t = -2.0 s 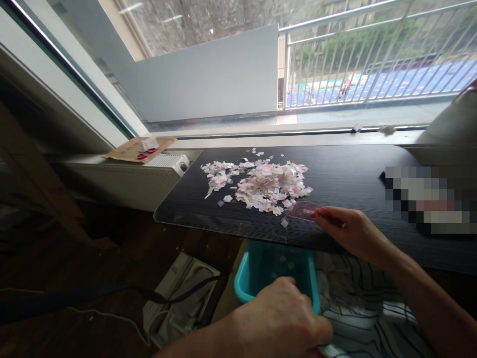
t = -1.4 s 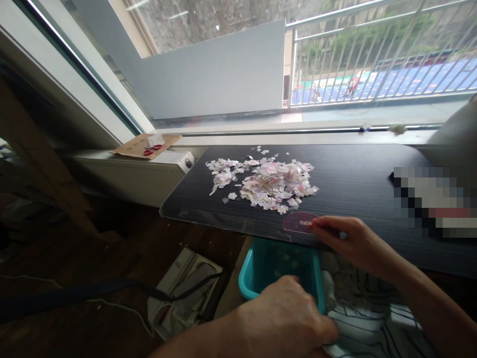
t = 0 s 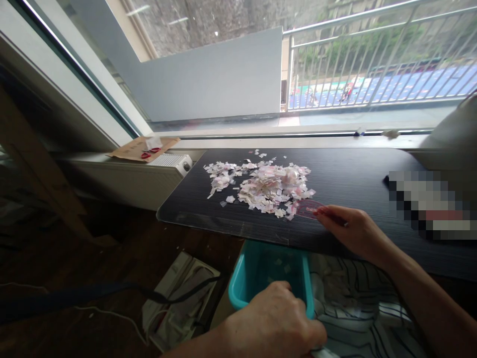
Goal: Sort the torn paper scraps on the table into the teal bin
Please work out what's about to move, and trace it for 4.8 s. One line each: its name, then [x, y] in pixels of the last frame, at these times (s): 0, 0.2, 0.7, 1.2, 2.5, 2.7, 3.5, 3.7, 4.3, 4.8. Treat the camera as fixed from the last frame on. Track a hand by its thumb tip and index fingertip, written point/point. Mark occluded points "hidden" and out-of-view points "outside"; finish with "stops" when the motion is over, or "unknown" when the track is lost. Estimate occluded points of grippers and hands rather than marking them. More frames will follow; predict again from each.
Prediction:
teal plastic bin: [271, 278] [271, 281] [268, 282] [263, 285] [255, 287] [252, 289] [245, 290] [243, 291] [248, 298] [249, 298]
pink transparent protractor: [306, 209] [302, 218] [302, 213] [300, 229] [309, 234] [329, 228] [335, 209] [334, 220] stops
pale cloth with dark stripes: [359, 310] [359, 311] [360, 320] [365, 349] [354, 349] [351, 347] [339, 339] [340, 345] outside outside
left hand: outside/[301, 343] outside/[302, 347] outside/[302, 353] outside outside/[295, 343] outside/[291, 349] outside/[287, 351] outside/[283, 357] outside outside
right hand: [317, 218]/[314, 217] [314, 224]/[310, 224] [315, 222]/[313, 221] [309, 231]/[307, 234] [317, 239]/[311, 235] [334, 233]/[330, 230] [340, 210]/[339, 211] [353, 215]/[362, 203] [346, 306]/[327, 307] [330, 315]/[325, 310]

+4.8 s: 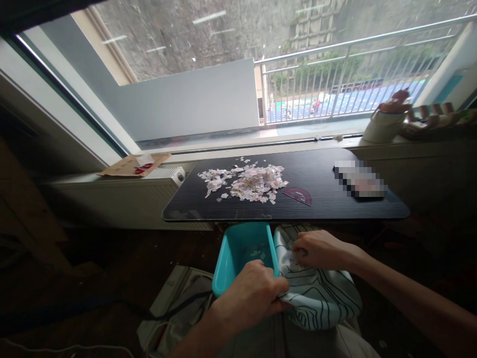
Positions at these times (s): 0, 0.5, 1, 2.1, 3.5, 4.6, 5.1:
teal plastic bin: [246, 257] [246, 257] [248, 258] [234, 254] [228, 253] [229, 254] [234, 254]
pink transparent protractor: [297, 195] [297, 195] [297, 195] [292, 193] [286, 201] [287, 206] [279, 190]
pale cloth with dark stripes: [317, 282] [317, 281] [318, 278] [298, 267] [292, 261] [293, 262] [295, 264]
left hand: [289, 308]/[277, 298] [289, 309]/[278, 299] [290, 309]/[278, 299] [276, 291]/[268, 284] [270, 280]/[264, 276] [272, 278]/[266, 275] [277, 281]/[270, 276]
right hand: [302, 258]/[300, 259] [309, 254]/[309, 259] [300, 238]/[296, 241] [296, 197]/[299, 191] [295, 201]/[292, 199] [298, 205]/[294, 205] [288, 191]/[287, 191]

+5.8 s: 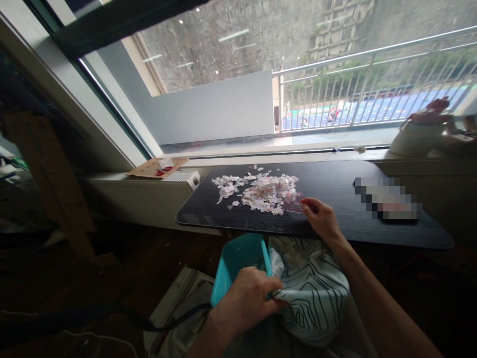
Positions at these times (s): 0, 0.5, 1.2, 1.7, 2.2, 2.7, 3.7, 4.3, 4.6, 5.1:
pink transparent protractor: [294, 203] [297, 204] [299, 207] [299, 206] [303, 203] [303, 206] [311, 214] [299, 215] stops
pale cloth with dark stripes: [309, 288] [310, 288] [311, 289] [317, 292] stops
left hand: [288, 305]/[282, 299] [288, 306]/[282, 300] [289, 307]/[282, 300] [292, 316]/[283, 307] stops
right hand: [302, 205]/[301, 204] [305, 205]/[303, 203] [308, 206]/[306, 205] [309, 205]/[306, 203] [313, 203]/[310, 202] [313, 204]/[310, 204] [318, 213]/[317, 211] [310, 215]/[308, 212] stops

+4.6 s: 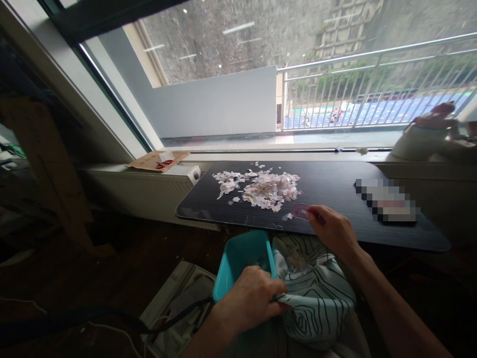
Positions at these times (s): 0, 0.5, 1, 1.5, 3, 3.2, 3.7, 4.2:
teal plastic bin: [246, 264] [246, 263] [246, 263] [251, 263] [265, 261] stops
pink transparent protractor: [300, 212] [301, 210] [308, 213] [296, 213] [307, 210] [290, 209] [291, 217] [300, 216]
pale cloth with dark stripes: [313, 288] [314, 288] [314, 288] [321, 289] [336, 296] [336, 295] [340, 298] [340, 298]
left hand: [289, 312]/[280, 302] [289, 312]/[280, 300] [291, 312]/[280, 302] [295, 317]/[281, 303] [306, 324]/[293, 306] stops
right hand: [312, 212]/[309, 210] [312, 212]/[308, 210] [317, 215]/[315, 214] [304, 215]/[301, 215] [315, 211]/[312, 211] [299, 209]/[296, 211] [300, 218]/[296, 217] [308, 218]/[305, 216]

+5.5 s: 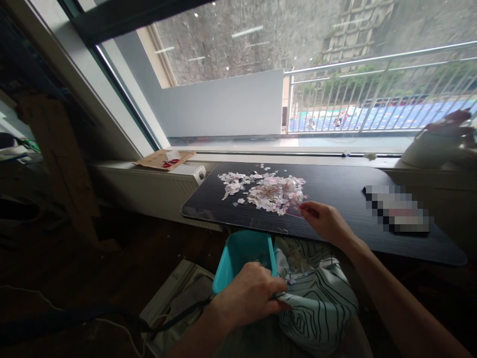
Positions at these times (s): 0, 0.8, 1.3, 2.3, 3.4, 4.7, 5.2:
teal plastic bin: [246, 262] [249, 260] [249, 261] [264, 262] [263, 262] [266, 263] [269, 263]
pink transparent protractor: [294, 209] [293, 208] [309, 212] [301, 214] [293, 213] [292, 210] [304, 205]
pale cloth with dark stripes: [315, 292] [317, 290] [318, 291] [339, 301] [337, 300] [340, 301] [341, 301]
left hand: [290, 311]/[277, 299] [292, 313]/[279, 301] [292, 313]/[280, 301] [310, 329]/[294, 312] [307, 326]/[292, 309] [307, 329]/[295, 311] [313, 332]/[298, 314]
right hand: [303, 212]/[300, 209] [303, 210]/[300, 210] [316, 212]/[314, 213] [309, 215]/[306, 216] [303, 214]/[302, 217] [301, 211]/[300, 215] [312, 207]/[309, 208]

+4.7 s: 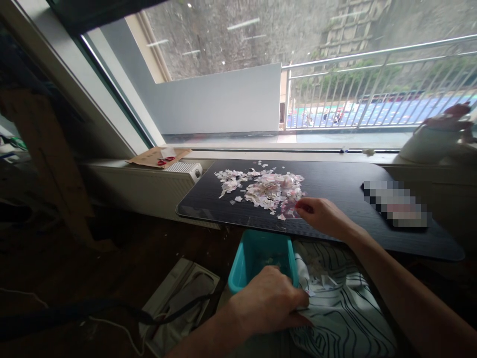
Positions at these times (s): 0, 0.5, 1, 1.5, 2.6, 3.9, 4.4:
teal plastic bin: [264, 262] [267, 261] [261, 257] [259, 257] [259, 255] [250, 261] [251, 256]
pink transparent protractor: [290, 208] [302, 202] [309, 199] [311, 200] [301, 210] [301, 204] [305, 207]
pale cloth with dark stripes: [339, 299] [340, 299] [328, 282] [325, 274] [331, 281] [324, 293] [321, 282]
left hand: [305, 328]/[294, 309] [312, 331]/[297, 312] [302, 307]/[293, 297] [298, 300]/[294, 293] [299, 306]/[287, 293] [293, 318]/[280, 306] [289, 310]/[278, 297]
right hand: [300, 208]/[299, 213] [311, 204]/[308, 206] [319, 203]/[314, 203] [320, 203]/[315, 204] [313, 209]/[309, 211] [309, 205]/[307, 206] [316, 209]/[312, 209]

